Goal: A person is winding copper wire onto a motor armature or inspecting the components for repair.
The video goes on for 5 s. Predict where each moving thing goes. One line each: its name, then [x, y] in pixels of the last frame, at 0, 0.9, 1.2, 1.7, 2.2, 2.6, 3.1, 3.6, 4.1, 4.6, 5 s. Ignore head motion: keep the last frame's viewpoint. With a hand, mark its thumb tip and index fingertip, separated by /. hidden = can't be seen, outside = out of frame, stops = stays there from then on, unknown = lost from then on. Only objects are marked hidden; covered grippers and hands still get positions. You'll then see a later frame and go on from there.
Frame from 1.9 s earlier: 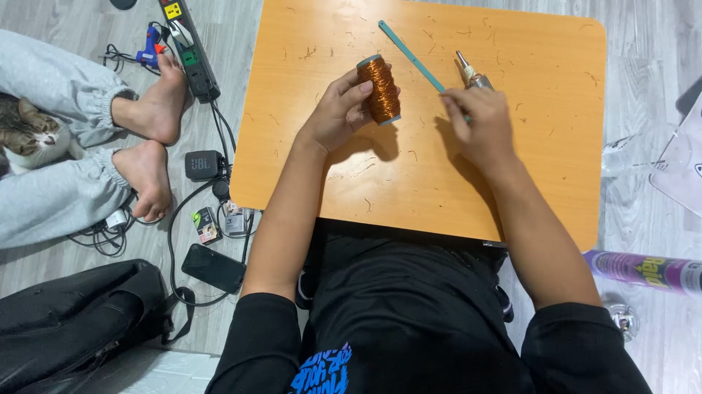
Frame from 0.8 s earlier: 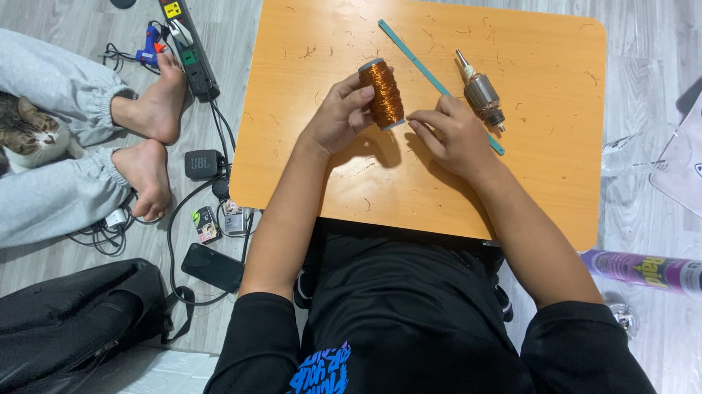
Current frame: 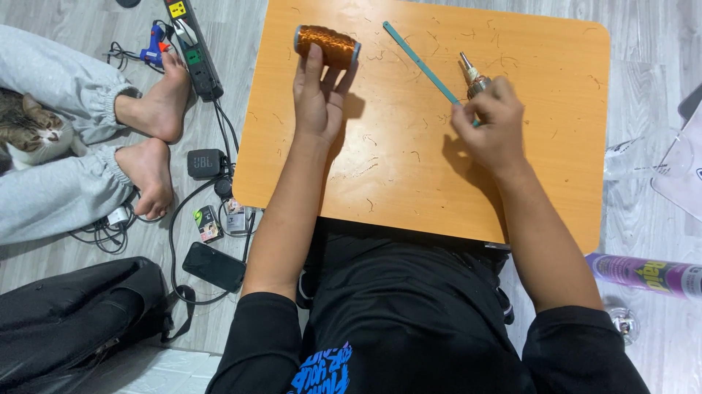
spool of copper wire: [327, 46] [260, 56] [272, 48] [352, 63] [337, 59] [340, 63] stops
left hand: [313, 54]/[325, 42] [249, 63]/[248, 55] [260, 55]/[260, 42] [335, 61]/[354, 51] [352, 64]/[332, 38] [357, 70]/[333, 43] [326, 85]/[300, 23] [407, 132]/[407, 123] [409, 110]/[418, 108] [395, 114]/[400, 98] [389, 126]/[411, 110]
right hand: [455, 106]/[467, 120] [638, 63]/[615, 83] [588, 49]/[576, 75] [510, 73]/[544, 44] [564, 56]/[552, 49] [510, 65]/[511, 72] [527, 106]/[521, 59] [426, 135]/[420, 128] [424, 124]/[416, 126] [423, 134]/[418, 133] [471, 91]/[462, 91]

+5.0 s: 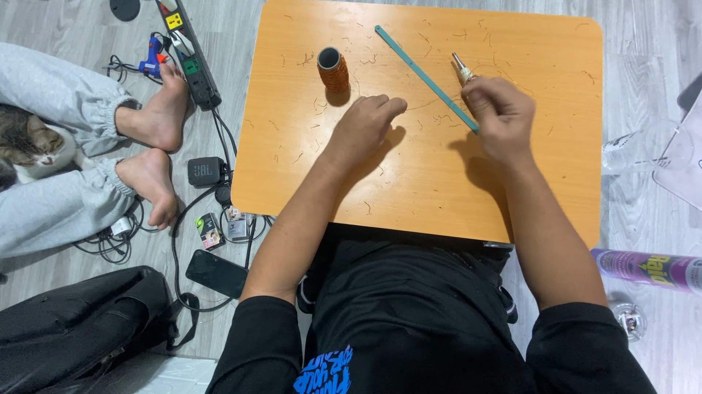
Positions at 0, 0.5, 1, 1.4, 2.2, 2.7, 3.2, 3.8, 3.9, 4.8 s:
motor armature: [471, 83] [471, 83] [471, 83] [471, 83] [471, 83] [471, 83] [481, 92] [460, 83] [455, 84] [426, 82]
left hand: [386, 127]/[407, 111] [394, 140]/[390, 124] [378, 132]/[375, 122] [381, 121]/[381, 109] [383, 112]/[388, 105] [393, 130]/[395, 107] [409, 137]/[414, 118] [439, 106]/[428, 87] [437, 110]/[431, 79] [426, 88]/[430, 83]
right hand: [465, 89]/[456, 90] [500, 86]/[487, 69] [611, 47]/[590, 47] [529, 57]/[524, 52] outside [538, 65]/[551, 56] [469, 107]/[479, 80] [459, 93]/[471, 81] [455, 94]/[467, 82] [451, 111]/[433, 93]

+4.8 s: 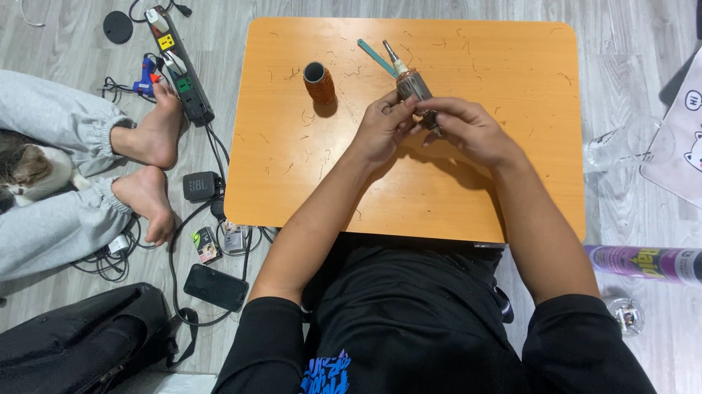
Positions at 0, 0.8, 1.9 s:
left hand: [414, 96]/[418, 92] [406, 92]/[401, 101] [414, 120]/[418, 92]
right hand: [440, 118]/[421, 101] [428, 131]/[429, 125] [428, 107]/[422, 109]

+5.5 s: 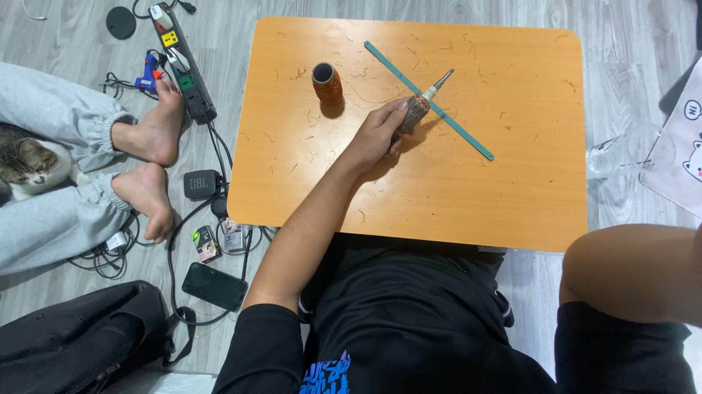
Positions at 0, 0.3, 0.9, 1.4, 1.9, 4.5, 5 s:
left hand: [401, 106]/[417, 101] [404, 103]/[419, 100] [402, 103]/[417, 99] [403, 104]/[418, 101] [401, 105]/[416, 102] [670, 265]/[652, 280] unknown

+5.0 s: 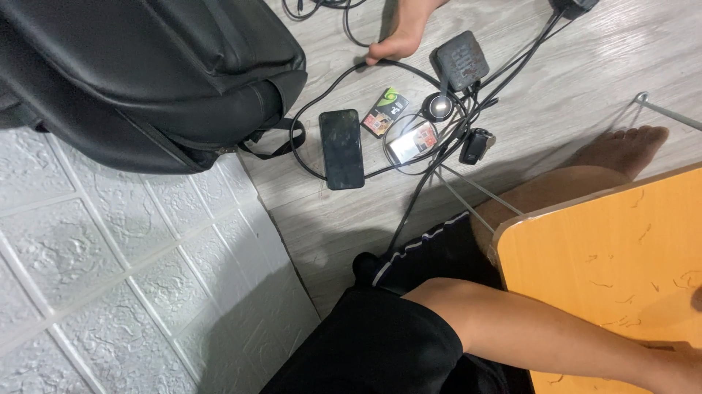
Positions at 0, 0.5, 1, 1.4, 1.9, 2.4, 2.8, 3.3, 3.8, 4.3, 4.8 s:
motor armature: hidden [675, 203] [445, 149] [411, 140] [404, 128] [408, 124] [406, 124] [411, 132] [416, 128] [417, 130] [424, 129]
right hand: [668, 346]/[672, 352] [682, 251]/[667, 239] [482, 149]/[479, 149] [443, 147]/[442, 146] [432, 153]/[432, 153] [442, 148]/[441, 147] [517, 115]/[504, 122] [451, 147]/[446, 149] [436, 153]/[434, 156] stops

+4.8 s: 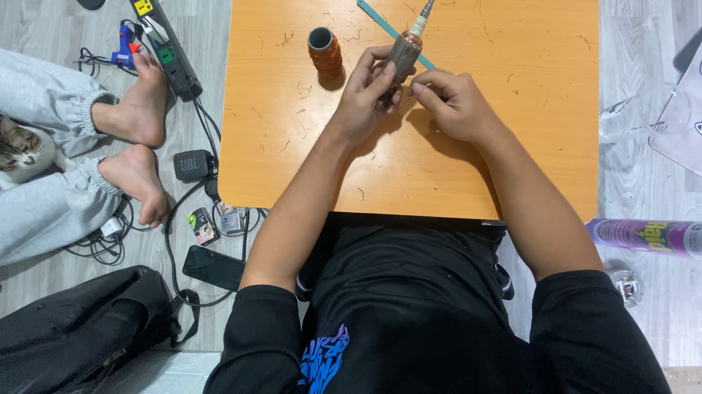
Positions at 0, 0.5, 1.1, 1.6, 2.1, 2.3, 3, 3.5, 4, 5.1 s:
motor armature: [403, 60] [406, 65] [421, 107] [422, 124] [425, 127] [423, 126] [404, 79] [405, 69] [408, 69] [313, 71]
left hand: [390, 66]/[400, 51] [388, 67]/[404, 55] [411, 105]/[426, 96] [416, 127]/[429, 112] [420, 129]/[424, 114] [419, 128]/[425, 85] [408, 87]/[410, 68] [406, 83]/[408, 72] [409, 92]/[418, 78] [316, 90]/[310, 80]
right hand: [415, 91]/[413, 95] [410, 97]/[408, 102] [433, 116]/[425, 110] [436, 108]/[429, 102] [433, 101]/[430, 99] [428, 101]/[424, 97] [427, 99]/[417, 89] [425, 98]/[421, 88] [426, 76]/[436, 75] [374, 121]/[356, 104]

